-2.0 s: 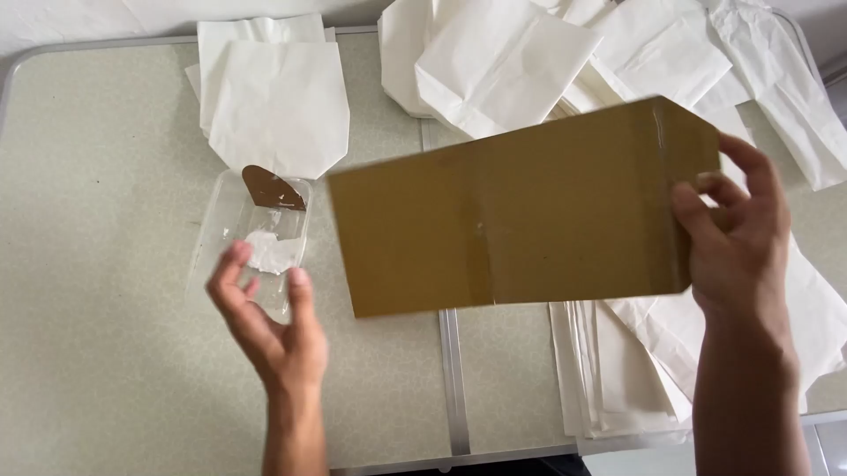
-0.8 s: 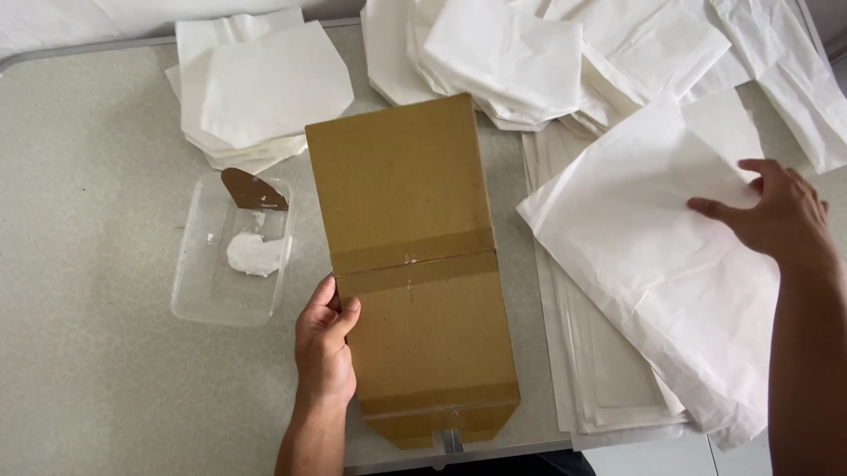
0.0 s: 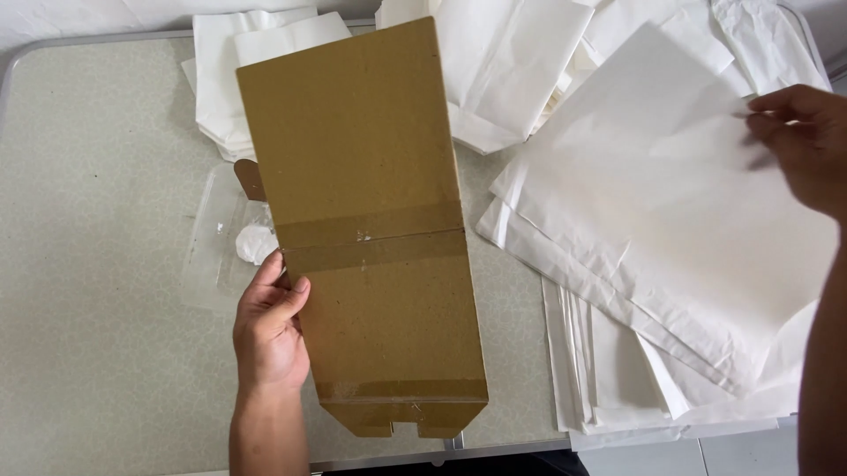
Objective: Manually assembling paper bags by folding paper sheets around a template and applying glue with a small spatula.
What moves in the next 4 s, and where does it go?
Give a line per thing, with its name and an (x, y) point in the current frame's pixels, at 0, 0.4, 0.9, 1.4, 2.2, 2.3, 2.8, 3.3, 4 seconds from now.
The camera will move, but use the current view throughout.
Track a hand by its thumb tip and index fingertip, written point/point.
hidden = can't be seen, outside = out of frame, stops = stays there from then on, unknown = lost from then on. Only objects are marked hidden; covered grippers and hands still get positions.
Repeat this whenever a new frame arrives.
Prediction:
brown cardboard template: (367, 241) (355, 240) (422, 271) (436, 274) (445, 266) (446, 264) (440, 261) (440, 264) (447, 262)
white paper sheet: (662, 205) (672, 229) (554, 336) (536, 327) (527, 298) (530, 296) (521, 308) (521, 308) (528, 319)
left hand: (303, 283)/(293, 247) (293, 286)/(282, 250) (355, 292)/(359, 262) (381, 288)/(389, 260) (398, 279)/(368, 242) (410, 269)/(373, 237) (389, 253)/(376, 229) (422, 276)/(389, 223) (425, 296)/(377, 235)
right hand: (751, 118)/(747, 109) (742, 123)/(738, 111) (495, 215)/(494, 216) (534, 207)/(522, 181) (522, 192)/(527, 191) (517, 189)/(523, 185) (502, 235)/(521, 201) (509, 247)/(515, 213) (499, 270)/(521, 217)

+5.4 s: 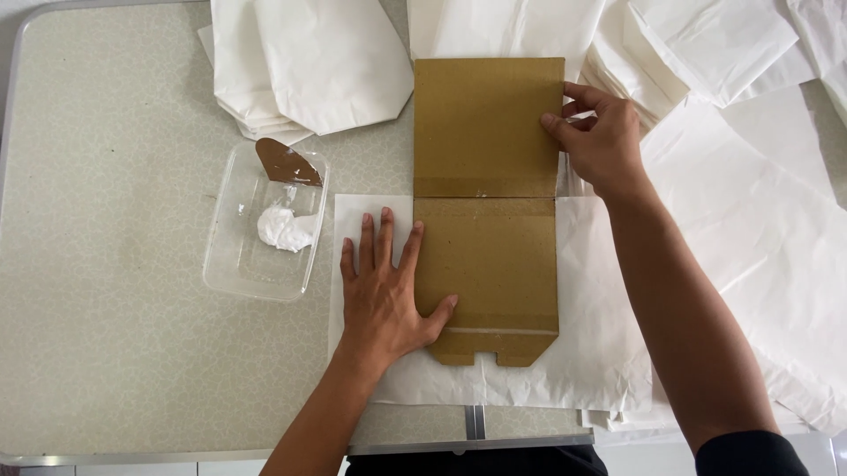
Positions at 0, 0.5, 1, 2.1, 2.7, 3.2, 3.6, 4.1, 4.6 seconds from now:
brown cardboard template: (486, 209) (464, 183) stops
white paper sheet: (562, 304) (562, 304) (568, 300) (497, 320) (497, 309) stops
small brown glue spatula: (286, 164) (286, 164) (286, 164) (286, 164) (286, 164) (286, 164) (286, 164) (277, 175) (262, 198)
left hand: (455, 299)/(419, 224) (457, 297)/(417, 222) (456, 298)/(417, 224) (455, 306)/(419, 225) (470, 321)/(487, 288) (471, 318)/(480, 289) stops
right hand: (545, 118)/(558, 89) (580, 207)/(590, 191) (616, 244)/(629, 166) (491, 288)/(487, 244) (490, 258)/(485, 219) (455, 229)/(448, 195) (322, 155)/(306, 121) (272, 178)/(255, 177) (279, 205)/(275, 207)

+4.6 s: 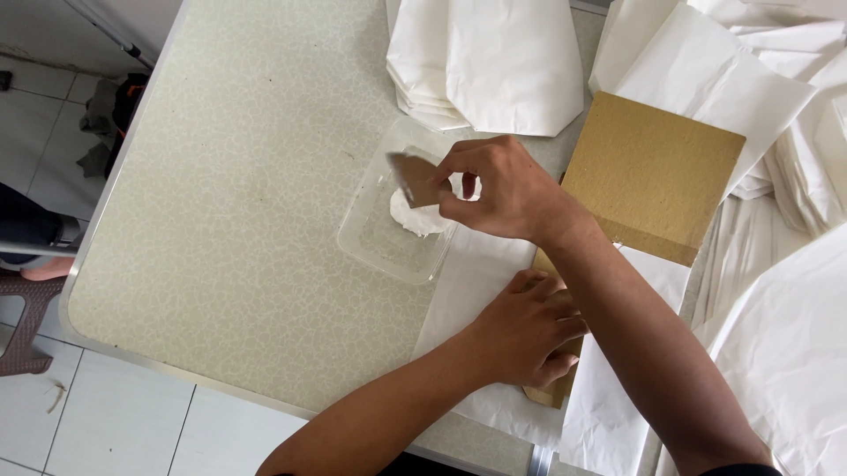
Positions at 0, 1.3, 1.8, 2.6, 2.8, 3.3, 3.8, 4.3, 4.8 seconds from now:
small brown glue spatula: (418, 178) (640, 267) (642, 239) (643, 238) (639, 258) (638, 270) (635, 270) (631, 296) (624, 276)
right hand: (439, 192)/(432, 192) (663, 291)/(650, 295) (657, 263)/(653, 268) (659, 265)/(656, 270) (654, 283)/(652, 287) (652, 296)/(649, 300) (656, 294)/(649, 295) (654, 320)/(649, 317) (646, 301)/(639, 299)

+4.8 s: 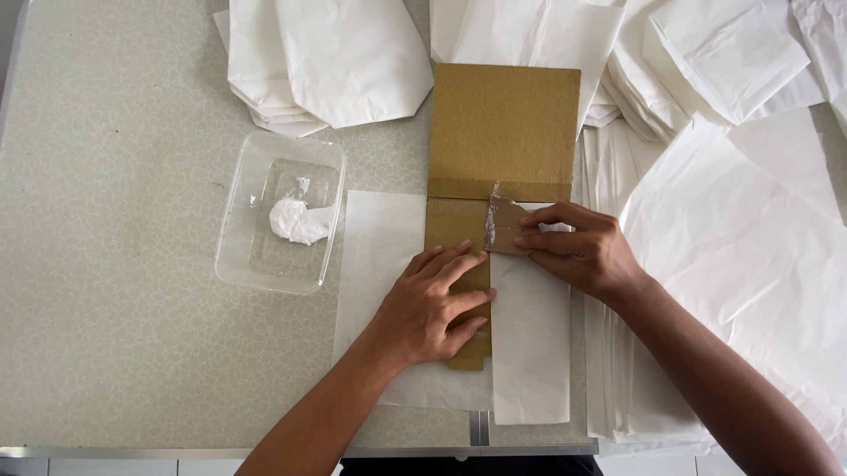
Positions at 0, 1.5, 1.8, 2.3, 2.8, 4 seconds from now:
small brown glue spatula: (507, 227) (521, 246) (513, 256) (526, 241) (514, 262) (526, 242)
left hand: (483, 319)/(482, 301) (482, 320)/(483, 301) (482, 319)/(484, 302) (483, 320)/(483, 304) (483, 322)/(478, 286) (484, 315)/(490, 255)
right hand: (529, 244)/(520, 245) (542, 256)/(534, 260) (538, 277)/(525, 279) (546, 242)/(546, 219) (526, 258)/(528, 241) (551, 255)/(543, 252)

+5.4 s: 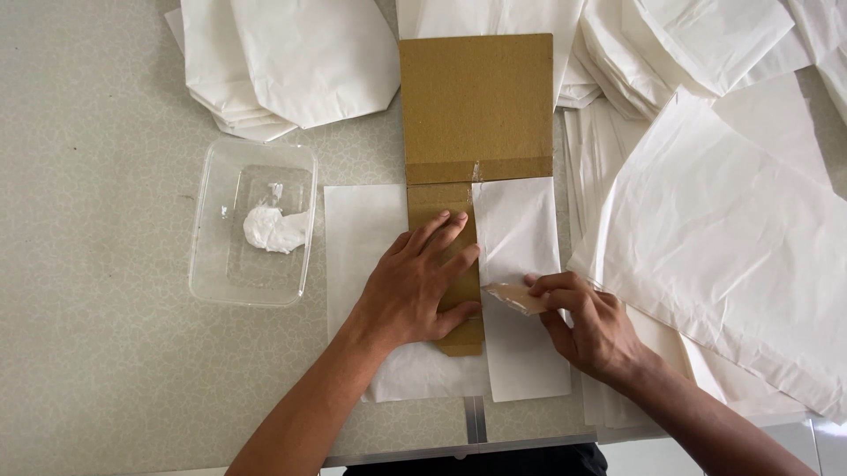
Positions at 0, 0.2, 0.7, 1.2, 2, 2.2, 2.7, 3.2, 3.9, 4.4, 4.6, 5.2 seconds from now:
small brown glue spatula: (515, 297) (513, 299) (515, 259) (503, 302) (504, 298) (504, 318) (511, 280) (506, 269) (504, 271) (509, 324) (514, 330) (413, 220)
left hand: (480, 311)/(478, 253) (478, 312)/(478, 257) (480, 310)/(473, 263) (460, 281)/(473, 263) (460, 281)/(472, 266) (460, 281)/(472, 266) (464, 387)/(475, 262) (468, 358)/(478, 262) (457, 351)/(477, 262) (463, 344)/(476, 264) (464, 341)/(474, 265) (472, 317)/(470, 266)
right hand: (536, 299)/(541, 305) (538, 300)/(543, 305) (531, 277)/(527, 289) (527, 320)/(519, 328) (516, 295)/(519, 275) (518, 314)/(519, 294) (522, 273)/(522, 255) (516, 264)/(517, 245) (515, 267)/(517, 247) (521, 320)/(524, 301) (524, 326)/(525, 304) (435, 229)/(422, 227)

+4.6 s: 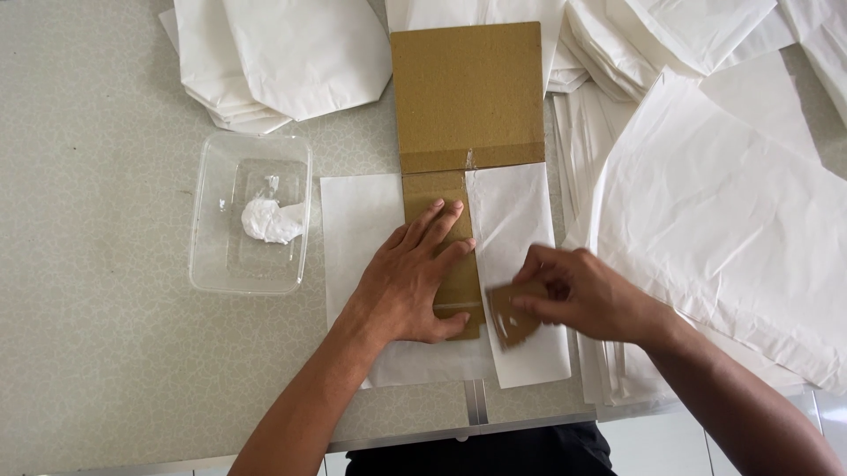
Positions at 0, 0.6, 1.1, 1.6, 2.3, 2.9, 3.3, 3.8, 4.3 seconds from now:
small brown glue spatula: (511, 312) (406, 202) (250, 205) (392, 180) (499, 299) (519, 286) (510, 297) (520, 334) (505, 337)
left hand: (462, 325)/(469, 251) (469, 301)/(466, 252) (460, 271)/(447, 258) (472, 291)/(472, 247) (473, 274)/(467, 249) (467, 262)/(467, 239) stops
right hand: (520, 307)/(521, 287) (428, 210)/(414, 209) (273, 207)/(272, 220) (420, 179)/(418, 161) (514, 317)/(529, 321) (533, 293)/(535, 275) (513, 302)/(521, 275) (519, 327)/(522, 317) (515, 333)/(541, 340)

